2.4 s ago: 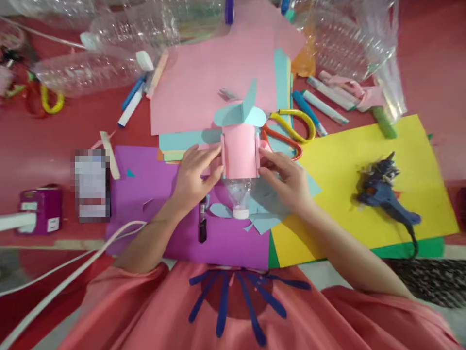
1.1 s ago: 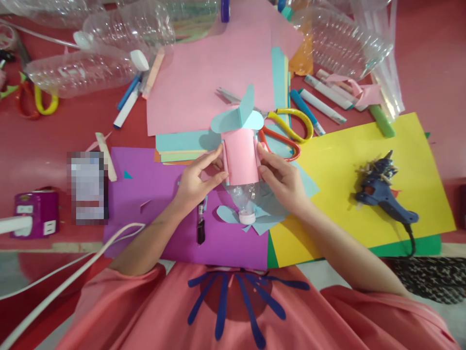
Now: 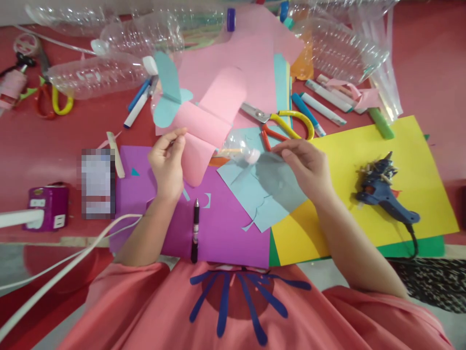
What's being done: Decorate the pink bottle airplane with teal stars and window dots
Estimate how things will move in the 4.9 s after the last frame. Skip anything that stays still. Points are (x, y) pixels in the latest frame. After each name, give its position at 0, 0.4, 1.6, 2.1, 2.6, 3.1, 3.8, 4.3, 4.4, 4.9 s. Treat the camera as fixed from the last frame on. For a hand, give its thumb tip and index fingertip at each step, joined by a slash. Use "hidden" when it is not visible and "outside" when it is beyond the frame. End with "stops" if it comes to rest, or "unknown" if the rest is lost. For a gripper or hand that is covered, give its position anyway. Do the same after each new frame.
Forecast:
pink bottle airplane: (204, 128) (209, 113) (218, 123) stops
teal paper sheet: (266, 185) (272, 180) (266, 182) (252, 183) (235, 192) (243, 180) (251, 195) (260, 204) (260, 205) (259, 210)
large scissors with red and yellow handles: (275, 124) (275, 124) (275, 124) (281, 119) (288, 114) stops
left hand: (182, 136)/(183, 131) (203, 145)/(201, 128) (232, 174)/(217, 185) (220, 167)/(206, 176) (202, 165)/(198, 171) (210, 159)/(204, 166) (225, 172)/(212, 177) (222, 178)/(225, 179) (222, 178)/(224, 180) (218, 184)/(228, 178)
right hand: (280, 152)/(272, 150) (236, 202)/(238, 188) (235, 202)/(230, 200) (255, 167)/(254, 146) (265, 177)/(254, 169) (276, 154)/(269, 133) (269, 164)/(261, 158) (270, 174)/(259, 168) (259, 181)/(250, 166) (252, 191)/(238, 181)

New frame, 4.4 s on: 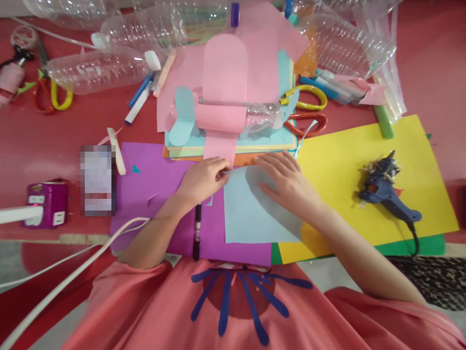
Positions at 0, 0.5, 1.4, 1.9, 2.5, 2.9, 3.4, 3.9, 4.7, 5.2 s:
teal paper sheet: (262, 203) (261, 208) (261, 211) (261, 211) (261, 211) (261, 211) (261, 211) (261, 209) (264, 208) (279, 179)
left hand: (224, 176)/(227, 177) (220, 182)/(231, 175) (233, 214)/(245, 197) (233, 214)/(245, 198) (237, 211)/(244, 192) (239, 209)/(242, 188) (239, 206)/(243, 189) (226, 202)/(229, 190) (228, 199)/(227, 189) (233, 173)/(231, 181)
right hand: (262, 179)/(252, 163) (255, 189)/(240, 179) (251, 196)/(245, 187) (251, 196)/(245, 188) (252, 196)/(243, 187) (251, 197)/(243, 189) (256, 197)/(250, 197) (276, 197)/(270, 177) (292, 177)/(284, 171) (308, 125)/(293, 123)

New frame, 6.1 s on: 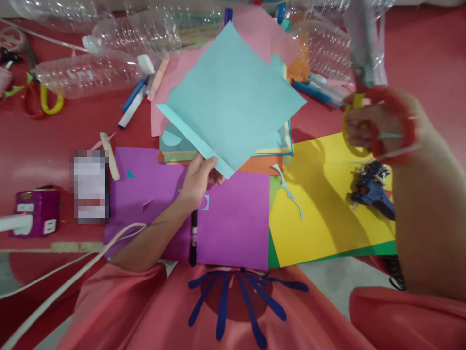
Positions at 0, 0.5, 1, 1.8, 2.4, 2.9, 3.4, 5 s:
teal paper sheet: (232, 100) (205, 85) (226, 89) (230, 95) (231, 95) (243, 101) (254, 110) (255, 125)
large scissors with red and yellow handles: (368, 97) (326, 156) (289, 209) (287, 210) (284, 212) (288, 216) hidden (280, 219)
left hand: (218, 159)/(212, 161) (220, 154)/(206, 156) (226, 160)/(214, 163) (230, 162)/(217, 162) (227, 161)/(216, 162) (229, 160)/(218, 158) (234, 168)/(226, 167) (232, 167)/(226, 158)

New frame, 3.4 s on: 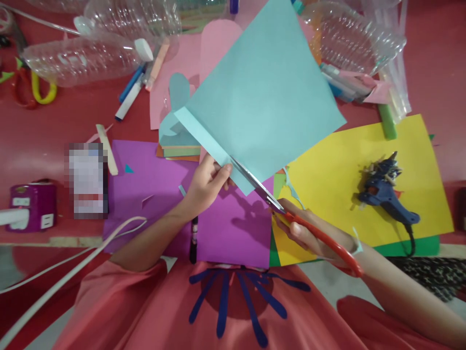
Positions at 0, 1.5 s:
teal paper sheet: (260, 102) (261, 119)
left hand: (237, 165)/(228, 163) (235, 164)/(228, 154)

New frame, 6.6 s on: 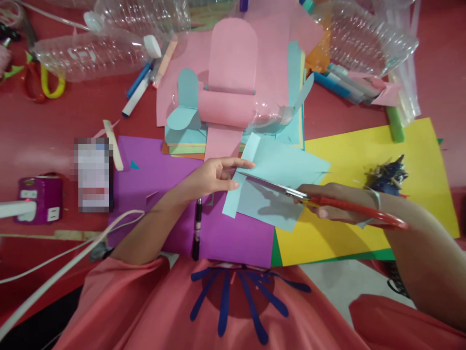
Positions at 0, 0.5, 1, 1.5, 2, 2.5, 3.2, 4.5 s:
pink bottle airplane: (228, 108) (228, 108) (228, 108) (228, 108) (228, 108) (224, 104) (240, 112) (241, 113)
large scissors with red and yellow handles: (313, 198) (327, 193) (308, 183) stops
teal paper strip: (241, 175) (238, 176) (230, 173) (243, 170) (330, 102) (315, 103) (323, 106) (211, 138)
left hand: (241, 187)/(253, 168) (234, 189)/(248, 163) (225, 159)/(229, 148) (243, 169)/(238, 165) (161, 125)/(159, 124) (167, 123)/(162, 106) (213, 139)/(191, 113) (195, 131)/(191, 133)
right hand: (308, 212)/(294, 208) (319, 200)/(318, 190) (316, 190)/(303, 178) (249, 179)/(240, 173) (305, 136)/(312, 111) (296, 141)/(304, 110) (308, 138)/(313, 115) (357, 185)/(367, 160)

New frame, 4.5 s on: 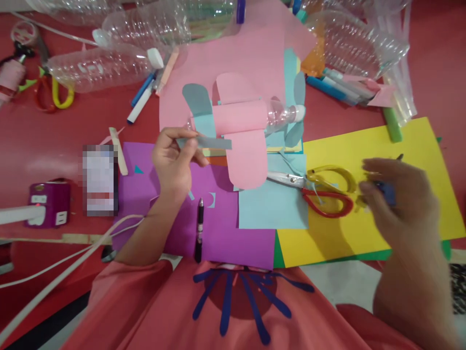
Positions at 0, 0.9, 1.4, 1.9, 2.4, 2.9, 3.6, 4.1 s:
pink bottle airplane: (240, 118) (240, 117) (245, 122) (250, 123) stops
blue hot glue gun: (386, 192) (390, 195) (400, 189) (275, 173) (274, 173) (269, 172) (285, 169) (299, 166)
left hand: (196, 136)/(192, 138) (195, 137)/(182, 110) (202, 136)/(195, 119) (209, 141)/(201, 121) stops
right hand: (356, 185)/(364, 160) (375, 206)/(396, 200) (346, 195)/(359, 184) (270, 181)/(276, 183) (267, 179)/(271, 178) (263, 176)/(271, 179) (278, 177)/(290, 180) (292, 176)/(307, 183)

